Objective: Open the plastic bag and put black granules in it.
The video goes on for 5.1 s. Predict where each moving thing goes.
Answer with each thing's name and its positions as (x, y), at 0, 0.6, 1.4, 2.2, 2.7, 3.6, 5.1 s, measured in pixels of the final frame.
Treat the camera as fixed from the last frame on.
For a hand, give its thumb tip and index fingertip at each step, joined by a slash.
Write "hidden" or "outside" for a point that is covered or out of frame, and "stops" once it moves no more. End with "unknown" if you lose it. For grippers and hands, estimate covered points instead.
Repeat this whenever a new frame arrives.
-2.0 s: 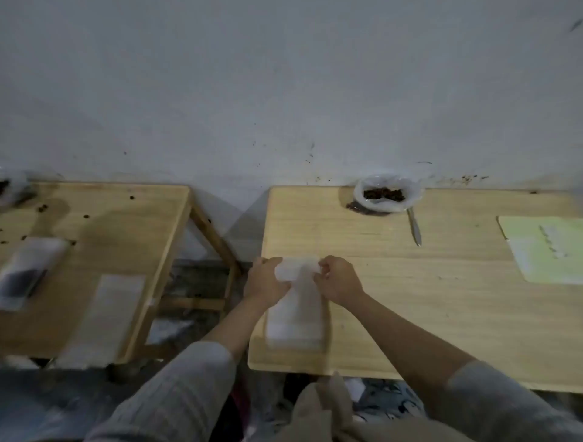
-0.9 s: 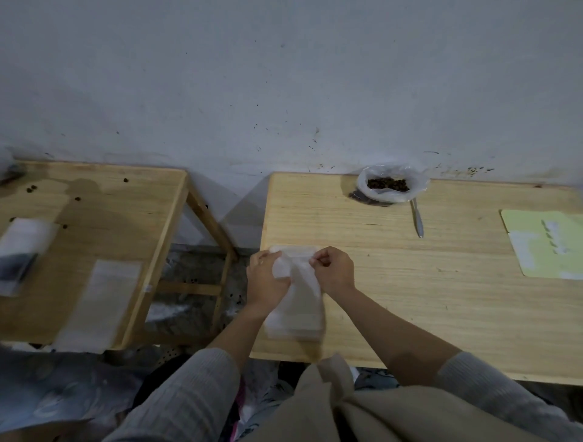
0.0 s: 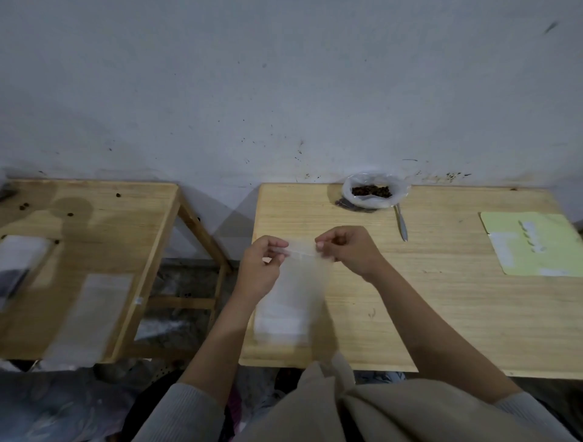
clear zip plastic bag: (297, 278) (377, 240) (395, 236) (381, 245) (391, 248) (392, 236) (381, 230)
left hand: (281, 255)/(286, 247) (371, 219)/(375, 210) (398, 215)/(400, 206) (392, 220)/(397, 213) (395, 224)/(399, 221) (396, 270)/(361, 209) (399, 259)/(361, 204)
right hand: (317, 245)/(317, 244) (380, 230)/(388, 236) (407, 220)/(416, 221) (409, 222)/(398, 217) (409, 221)/(399, 215) (405, 227)/(411, 214) (394, 225)/(399, 213)

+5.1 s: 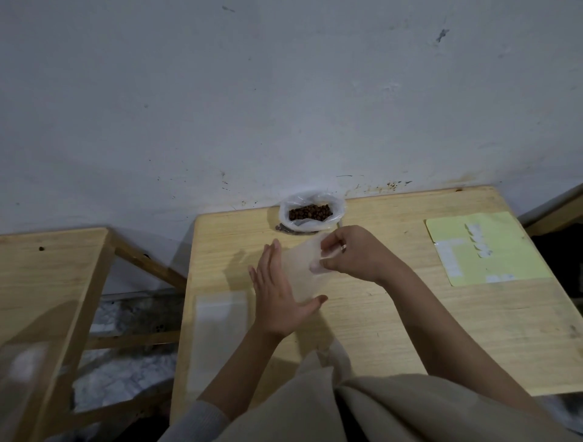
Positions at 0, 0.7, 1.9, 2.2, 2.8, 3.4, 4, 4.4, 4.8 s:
clear zip plastic bag: (302, 269) (294, 256) (298, 253) (301, 249) (294, 249) (296, 248) (298, 250) (295, 249) (300, 251)
metal spoon: hidden (342, 230) (349, 200) (338, 211) (346, 208) (337, 202) (334, 218) (342, 213) (348, 211)
left hand: (328, 296)/(279, 241) (310, 272)/(267, 237) (319, 272)/(279, 233) (319, 266)/(282, 228) (311, 262)/(278, 224) (314, 261)/(279, 223) (315, 262)/(284, 225) (311, 262)/(279, 226) (316, 266)/(285, 227)
right hand: (310, 264)/(319, 248) (341, 239)/(348, 243) (360, 201)/(355, 198) (353, 207)/(343, 209) (373, 203)/(362, 207) (362, 197)/(354, 196) (352, 214)/(341, 217) (368, 207)/(357, 210) (377, 207)/(366, 207)

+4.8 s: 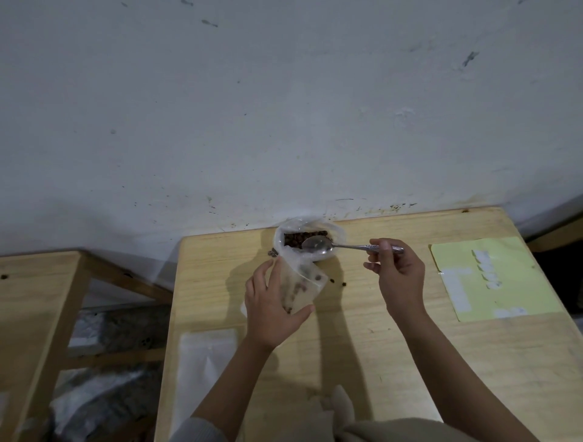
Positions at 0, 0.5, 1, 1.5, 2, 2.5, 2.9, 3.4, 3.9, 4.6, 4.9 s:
clear zip plastic bag: (296, 287) (298, 281) (296, 281) (298, 280) (296, 274) (306, 272) (320, 306) (340, 351) (355, 362) (357, 349) (364, 344)
metal spoon: (351, 246) (331, 242) (339, 241) (348, 236) (333, 239) stops
left hand: (315, 306)/(279, 258) (317, 299)/(281, 255) (314, 300)/(281, 255) (317, 297)/(281, 252) (313, 294)/(274, 246) (330, 294)/(285, 240) (294, 274)/(285, 262) (305, 293)/(309, 303) (335, 304)/(337, 306) (338, 294)/(336, 298) (336, 293)/(348, 300)
right hand: (383, 243)/(371, 243) (346, 237)/(337, 240) (367, 238)/(356, 241) (379, 233)/(367, 233) (350, 236)/(356, 231) (330, 271)/(330, 270) (354, 264)/(351, 274) (359, 292)/(356, 301) (363, 303)/(360, 307) (369, 296)/(370, 286) (378, 295)/(375, 282)

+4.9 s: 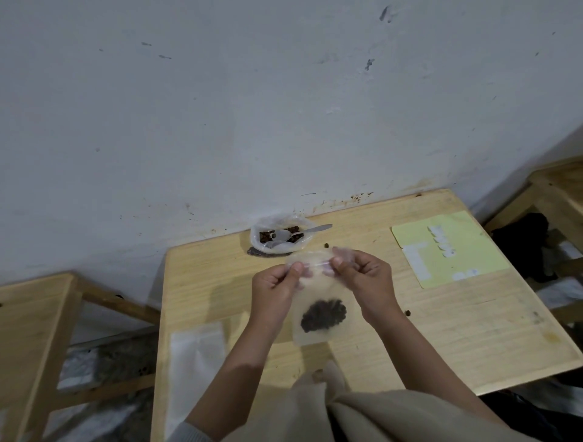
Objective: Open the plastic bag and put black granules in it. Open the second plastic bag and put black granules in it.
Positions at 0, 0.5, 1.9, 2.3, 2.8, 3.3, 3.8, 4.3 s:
clear zip plastic bag: (321, 296) (371, 320) stops
clear zip plastic bag: (195, 376) (195, 376) (195, 376) (206, 376) (206, 377) (213, 346) (268, 298) (285, 297)
left hand: (299, 265)/(308, 268) (354, 305)/(331, 271) (197, 376)/(175, 352) (201, 388)/(181, 358) (200, 390)/(180, 359) (183, 337)/(180, 315) (247, 284)/(256, 274) (281, 279)/(281, 262)
right hand: (334, 260)/(331, 250) (384, 300)/(394, 297) (225, 362)/(227, 365) (218, 356)/(225, 368) (211, 359)/(209, 361) (233, 328)/(233, 319) (288, 284)/(287, 291) (293, 280)/(294, 286)

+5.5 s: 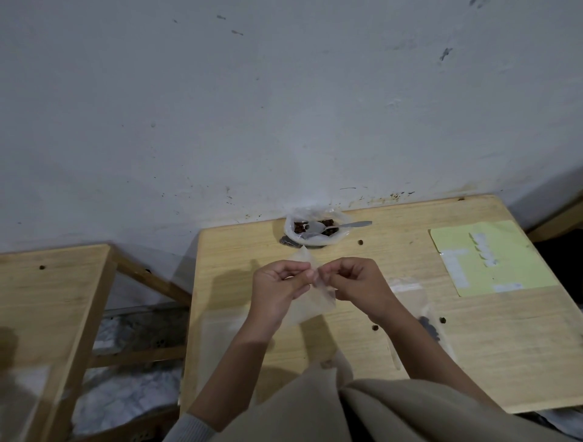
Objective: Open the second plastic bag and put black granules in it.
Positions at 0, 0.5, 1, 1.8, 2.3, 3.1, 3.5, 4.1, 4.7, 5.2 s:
clear zip plastic bag: (307, 292) (301, 285) (300, 307) (315, 277) (315, 283) (314, 284) (314, 281) (317, 273) (313, 275) (308, 270)
left hand: (313, 275)/(310, 267) (315, 271)/(311, 265) (314, 279)/(313, 274) (332, 318)/(295, 248) (324, 317)/(290, 258) (322, 315)/(286, 263) (320, 313)/(280, 259) (307, 311)/(270, 260) (339, 297)/(303, 241) (327, 293)/(291, 247)
right hand: (324, 277)/(318, 274) (318, 284)/(313, 279) (326, 282)/(318, 277) (332, 271)/(339, 264) (332, 281)/(343, 266) (331, 292)/(343, 279) (335, 287)/(338, 272) (353, 270)/(344, 261) (330, 271)/(327, 269) (358, 235)/(362, 238)

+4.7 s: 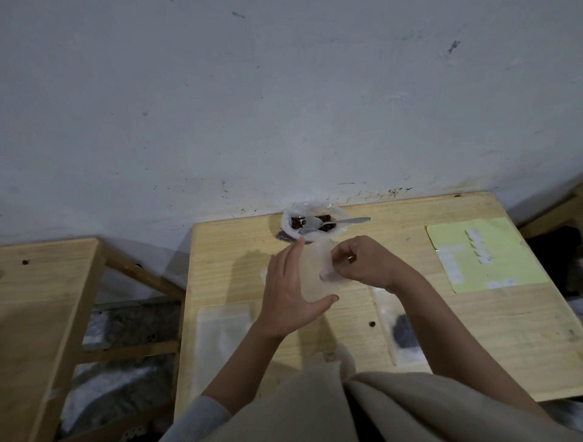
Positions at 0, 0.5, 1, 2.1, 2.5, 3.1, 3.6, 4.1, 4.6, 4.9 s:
clear zip plastic bag: (312, 272) (306, 267) (306, 257) (296, 257) (302, 259) (301, 258) (301, 256) (299, 255) (302, 255) (302, 251)
metal spoon: (338, 221) (338, 221) (337, 216) (357, 221) (352, 225) (345, 218) (341, 228) (356, 223) (355, 214) (336, 220)
left hand: (339, 295)/(302, 237) (326, 290)/(289, 243) (329, 265)/(292, 221) (318, 272)/(287, 227) (323, 276)/(294, 224) (320, 273)/(292, 224) (321, 271)/(292, 222) (318, 270)/(288, 220) (322, 270)/(293, 222) (321, 266)/(295, 217)
right hand: (329, 268)/(326, 266) (357, 231)/(360, 235) (354, 214)/(348, 210) (381, 220)/(374, 218) (374, 219)/(366, 219) (358, 220)/(354, 216) (358, 229)/(353, 228) (381, 219)/(374, 218) (374, 216)/(367, 211) (352, 222)/(346, 220)

